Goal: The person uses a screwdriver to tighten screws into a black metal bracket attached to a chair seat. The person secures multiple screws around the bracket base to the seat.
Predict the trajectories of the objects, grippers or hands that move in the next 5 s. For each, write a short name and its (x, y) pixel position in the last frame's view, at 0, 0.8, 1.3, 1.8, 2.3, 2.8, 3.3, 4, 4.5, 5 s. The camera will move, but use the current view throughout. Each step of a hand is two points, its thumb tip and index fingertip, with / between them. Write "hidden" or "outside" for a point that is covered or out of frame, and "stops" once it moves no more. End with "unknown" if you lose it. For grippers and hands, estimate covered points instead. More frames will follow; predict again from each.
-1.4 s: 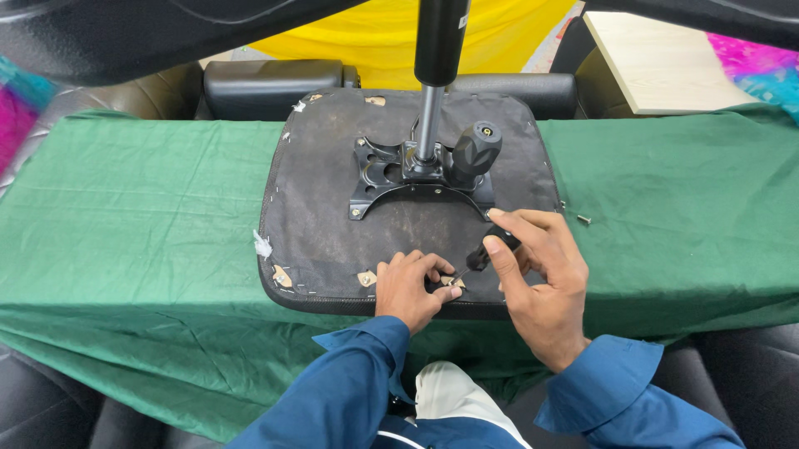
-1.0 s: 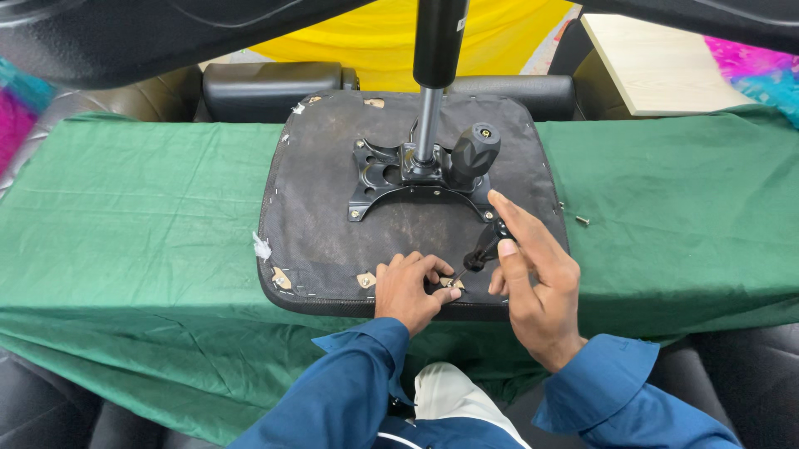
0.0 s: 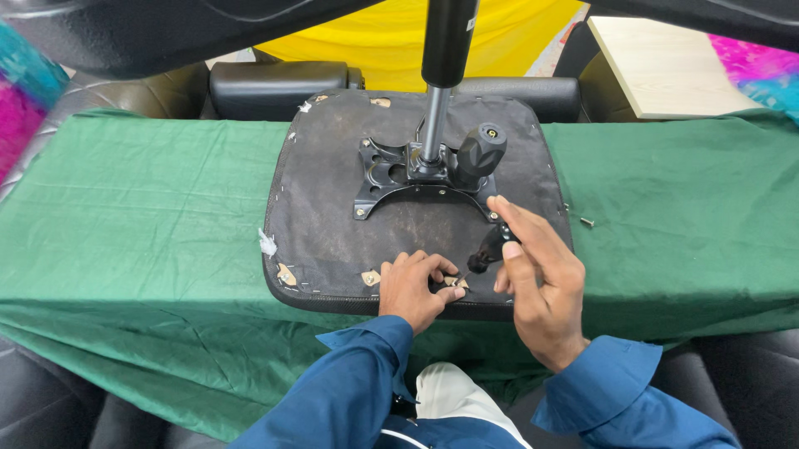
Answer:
right hand: (508, 247)/(498, 210) (499, 240)/(496, 211) (497, 239)/(496, 212) (496, 238)/(496, 208) (501, 237)/(499, 208) (498, 239)/(497, 204) (503, 243)/(496, 206) (490, 237)/(490, 213) (500, 238)/(492, 202) (524, 249)/(503, 204)

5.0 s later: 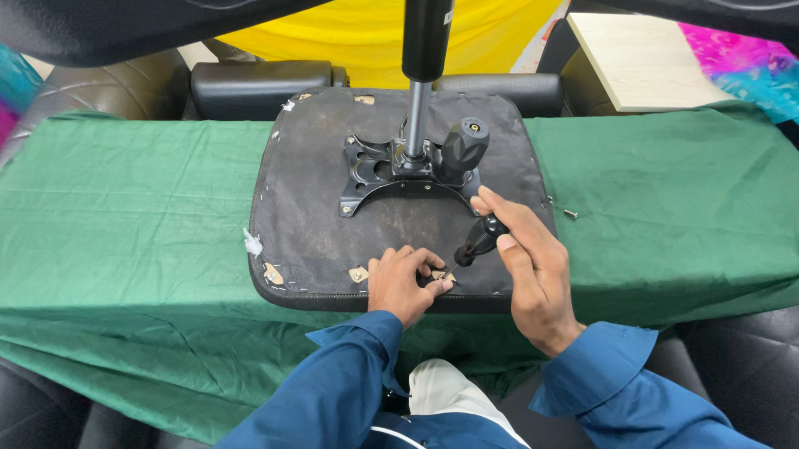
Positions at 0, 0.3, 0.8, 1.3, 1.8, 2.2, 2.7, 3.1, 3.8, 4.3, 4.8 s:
right hand: (508, 241)/(487, 197) (492, 235)/(486, 208) (484, 240)/(482, 208) (490, 238)/(486, 206) (493, 232)/(486, 197) (495, 232)/(480, 191) (477, 240)/(472, 207) (478, 237)/(476, 208) (484, 235)/(484, 204) (483, 236)/(482, 208) (487, 236)/(481, 201)

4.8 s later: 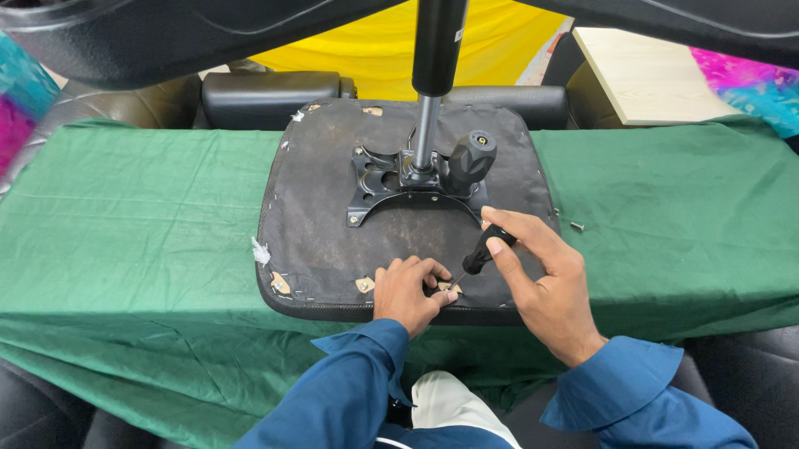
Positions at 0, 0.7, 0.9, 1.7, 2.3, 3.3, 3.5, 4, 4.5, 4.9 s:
black-handled screwdriver: (478, 257) (478, 259) (479, 258) (483, 253) (484, 249) (479, 253) (477, 254) (484, 252) (492, 250) (627, 221)
right hand: (494, 246)/(489, 212) (490, 245)/(488, 215) (491, 241)/(487, 210) (507, 238)/(500, 195) (507, 227)/(498, 193) (496, 237)/(495, 201) (480, 235)/(483, 203) (499, 232)/(499, 200) (514, 224)/(520, 195) (687, 230)/(692, 234)

